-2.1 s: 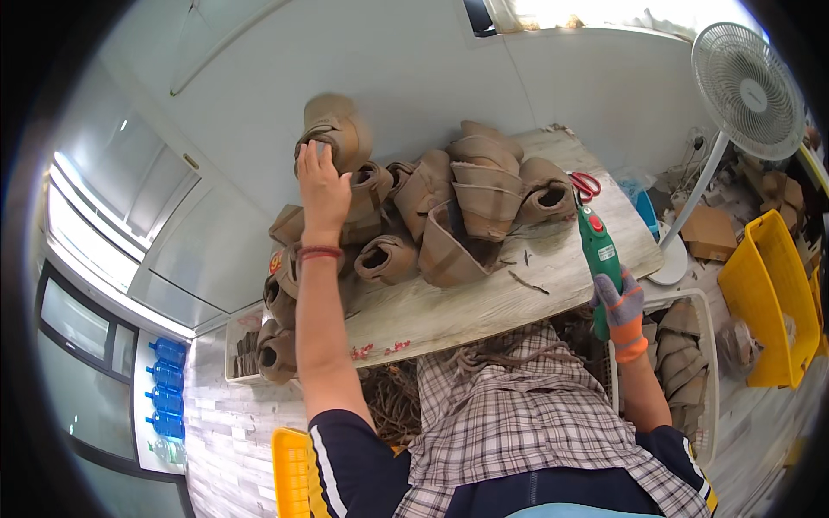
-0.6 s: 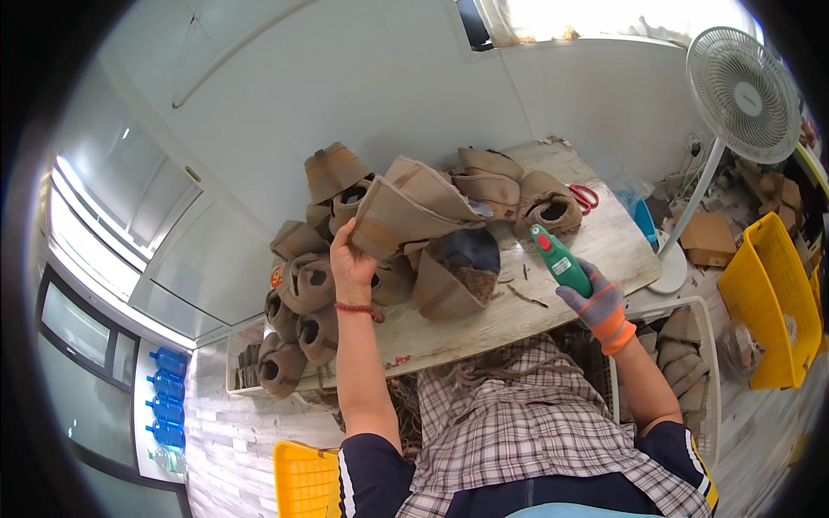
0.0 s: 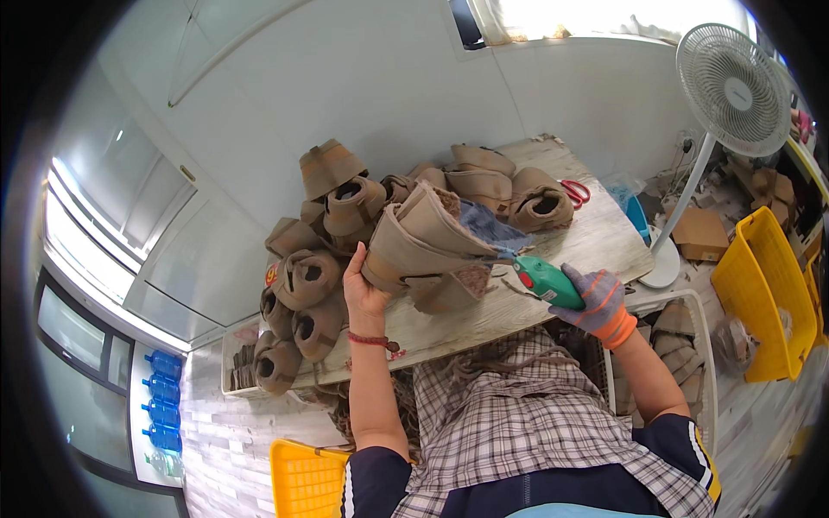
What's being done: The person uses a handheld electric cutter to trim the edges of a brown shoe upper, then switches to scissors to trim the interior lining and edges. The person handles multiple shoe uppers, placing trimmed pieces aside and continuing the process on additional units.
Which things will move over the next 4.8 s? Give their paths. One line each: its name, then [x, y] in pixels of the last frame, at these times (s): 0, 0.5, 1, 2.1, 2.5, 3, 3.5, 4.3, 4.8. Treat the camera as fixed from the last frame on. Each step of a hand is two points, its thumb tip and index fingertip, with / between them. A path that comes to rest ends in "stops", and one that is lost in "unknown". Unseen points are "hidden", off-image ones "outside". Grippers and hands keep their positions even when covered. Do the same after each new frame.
green electric cutter: [548, 281] [537, 280] [530, 266] [549, 244] [574, 224] [578, 241] [544, 276] [528, 270] [527, 261]
brown shoe upper: [442, 218] [458, 213] [464, 210] [495, 197] [459, 140] [440, 142] stops
brown shoe upper: [405, 254] [424, 253] [428, 257] [451, 250] [420, 190] [388, 172] [421, 229] [439, 222] [447, 216]
left hand: [357, 245]/[379, 234] [393, 258]/[402, 238] [420, 286]/[413, 253] [436, 328]/[452, 305] [411, 252]/[415, 226] [349, 169]/[358, 161] [363, 219]/[376, 211] [411, 237]/[417, 212] [441, 258]/[438, 229]
right hand: [557, 308]/[569, 266] [541, 313]/[555, 269] [532, 301]/[543, 264] [551, 257]/[550, 257] [576, 236]/[573, 243] [573, 267]/[584, 246] [549, 305]/[566, 262] [532, 304]/[546, 258] [529, 295]/[539, 257]

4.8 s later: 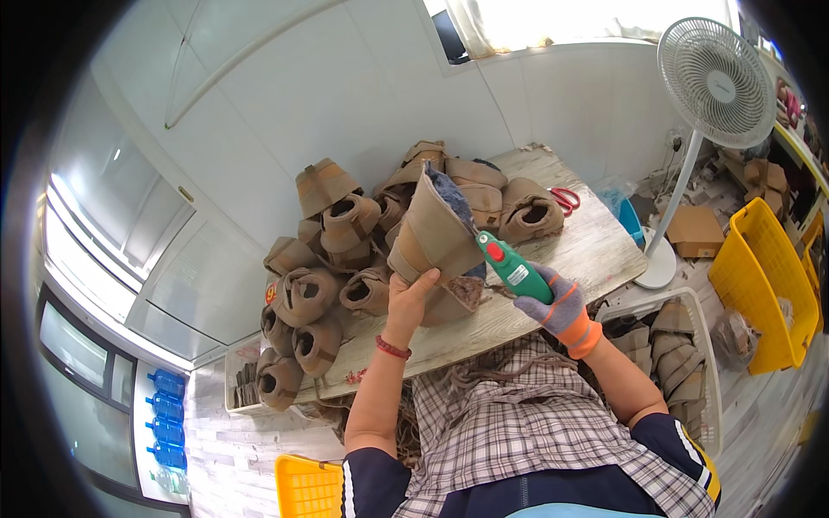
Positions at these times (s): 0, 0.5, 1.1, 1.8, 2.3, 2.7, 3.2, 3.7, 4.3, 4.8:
green electric cutter: [514, 269] [522, 278] [526, 260] [564, 232] [598, 247] [579, 256] [521, 294] [523, 302] [514, 297] [503, 287]
brown shoe upper: [435, 231] [447, 228] [444, 229] [411, 186] [397, 161] stops
brown shoe upper: [482, 203] [482, 203] [482, 203] [482, 203] [482, 203] [461, 190] [401, 261] [419, 271] [422, 258] [419, 249]
left hand: [430, 271]/[427, 243] [434, 269]/[431, 240] [456, 300]/[467, 279] [422, 245]/[414, 217] [474, 222]/[480, 230] [425, 202]/[430, 197] [349, 267]/[356, 261] [368, 274]/[375, 269] [381, 274]/[387, 254] [414, 296]/[411, 261]
right hand: [517, 303]/[526, 266] [523, 313]/[535, 270] [529, 288]/[531, 268] [563, 254]/[562, 251] [597, 263]/[594, 265] [576, 278]/[580, 268] [528, 319]/[540, 277] [533, 325]/[541, 285] [519, 327]/[530, 282] [506, 323]/[516, 279]

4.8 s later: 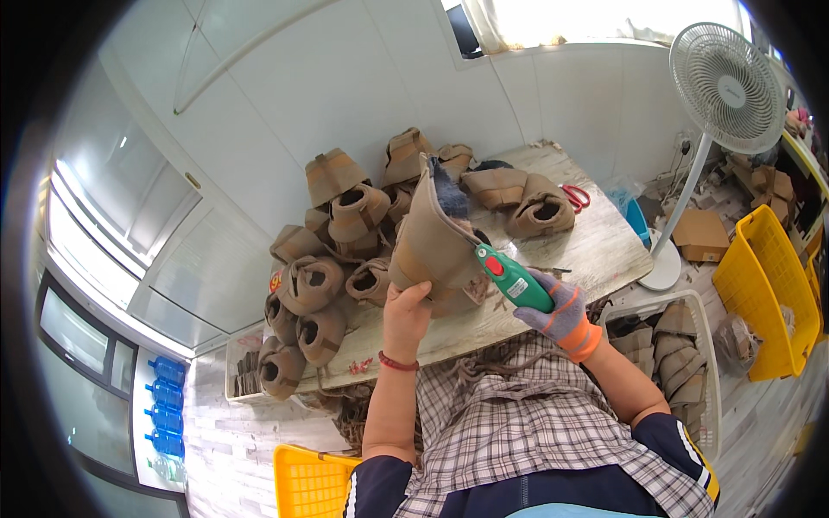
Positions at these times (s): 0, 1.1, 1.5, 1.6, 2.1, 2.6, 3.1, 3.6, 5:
green electric cutter: [513, 280] [546, 237] [592, 241] [600, 242] [608, 251] [601, 264] [566, 284] [520, 306] [499, 322]
brown shoe upper: [433, 237] [466, 248] [388, 145] [409, 138] [434, 175] stops
brown shoe upper: [494, 185] [494, 185] [494, 185] [494, 185] [499, 176] [471, 220] [396, 316] [347, 306] [391, 284]
left hand: [424, 285]/[422, 251] [454, 322]/[452, 299] [381, 163]/[368, 144] [400, 174]/[392, 157] [487, 185]/[497, 194] [426, 258]/[426, 238] [410, 355]/[407, 351] [317, 323]/[329, 302] [342, 300]/[353, 276]
right hand: [515, 315]/[526, 272] [548, 263]/[548, 250] [593, 258]/[591, 257] [597, 262]/[595, 261] [607, 268]/[606, 270] [597, 284]/[599, 276] [565, 308]/[570, 289] [527, 337]/[534, 292] [509, 357]/[515, 304]

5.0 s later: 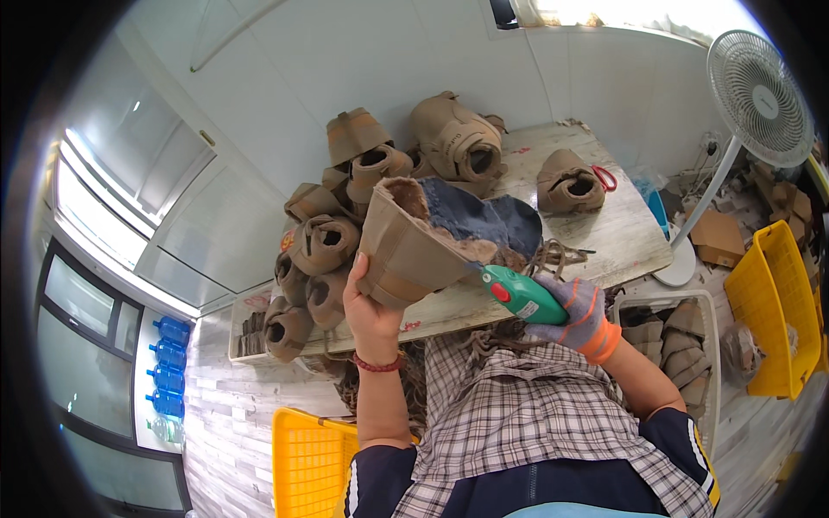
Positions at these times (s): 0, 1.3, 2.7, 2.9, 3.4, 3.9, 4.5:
green electric cutter: [522, 295] [538, 252] [617, 240] stops
brown shoe upper: [421, 242] [451, 223] [451, 232] [449, 214] [433, 200] [404, 221] [426, 283]
brown shoe upper: [513, 227] [513, 227] [513, 227] [510, 232] [501, 246] stops
bunch of brown trimmed strips: [557, 256] [557, 256] [557, 256] [534, 282] hidden hidden hidden
left hand: [360, 259]/[373, 235] [472, 299]/[480, 281] [452, 282]/[449, 275] [448, 252]/[448, 247] [440, 221]/[440, 209] [406, 240]/[409, 228] [384, 317]/[390, 307]
right hand: [529, 332]/[540, 278] [541, 291]/[549, 258] [576, 245]/[590, 226] [534, 270]/[552, 250] [461, 369]/[448, 344] [469, 324]/[469, 300] [600, 183]/[600, 177]

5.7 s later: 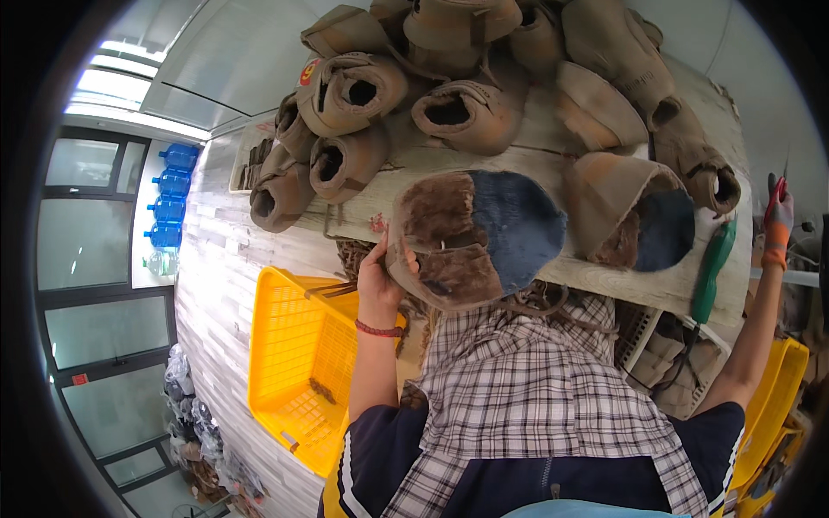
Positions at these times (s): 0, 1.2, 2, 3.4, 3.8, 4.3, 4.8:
red-handled scissors: [780, 189] [509, 319] [534, 323] [540, 299] [526, 267] [525, 262] [602, 299]
brown shoe upper: [474, 238] [492, 298] [498, 300] [495, 295] [495, 287] [496, 285] [516, 246]
left hand: [384, 241]/[400, 238] [423, 282]/[442, 274] [424, 284]/[444, 276] [428, 277]/[448, 268] [431, 265]/[453, 259] [431, 264]/[452, 258] [480, 300]/[466, 292]
right hand: [774, 181]/[770, 177] [513, 334]/[532, 307] [535, 353]/[560, 312] [547, 320]/[561, 294] [537, 281]/[551, 260] [535, 279]/[549, 260] [572, 318]/[570, 295]

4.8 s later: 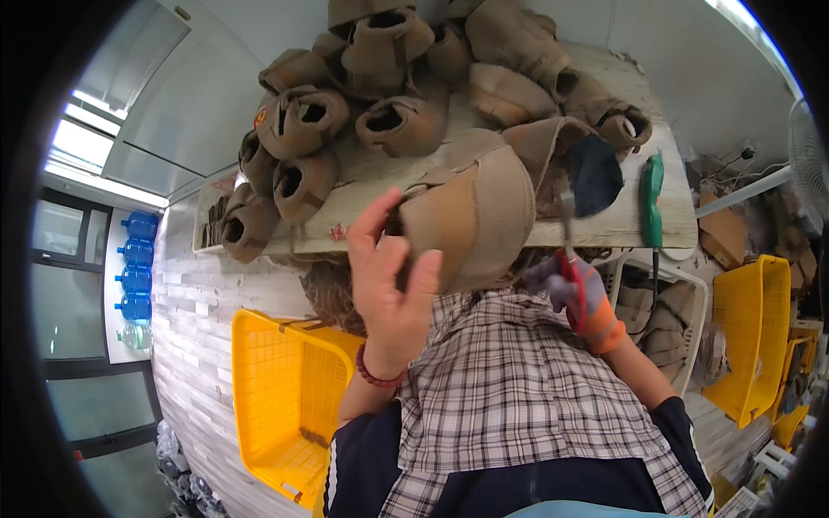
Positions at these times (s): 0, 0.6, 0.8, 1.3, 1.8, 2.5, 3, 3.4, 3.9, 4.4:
red-handled scissors: [569, 259] [563, 231] [563, 228] [560, 230] [554, 239] [562, 163] [503, 224] [531, 231] [545, 312] [547, 299]
brown shoe upper: [469, 212] [491, 207] [489, 205] [484, 209] [477, 213] [469, 210] [465, 216] [478, 228] [483, 222] [487, 218]
left hand: [443, 255]/[428, 252] [467, 249]/[454, 232] [467, 246]/[468, 239] [447, 220]/[444, 218] [404, 232]/[381, 208] [424, 229]/[422, 202] [461, 231]/[457, 210] [465, 217]/[470, 212] [475, 251]/[486, 235] [485, 254]/[496, 225]
right hand: [542, 277]/[535, 261] [549, 221]/[538, 213] [547, 223]/[540, 218] [544, 222]/[535, 222] [536, 231]/[535, 230] [539, 161]/[559, 158] [496, 231]/[508, 214] [512, 236]/[526, 222] [527, 331]/[558, 320] [532, 298]/[537, 327]

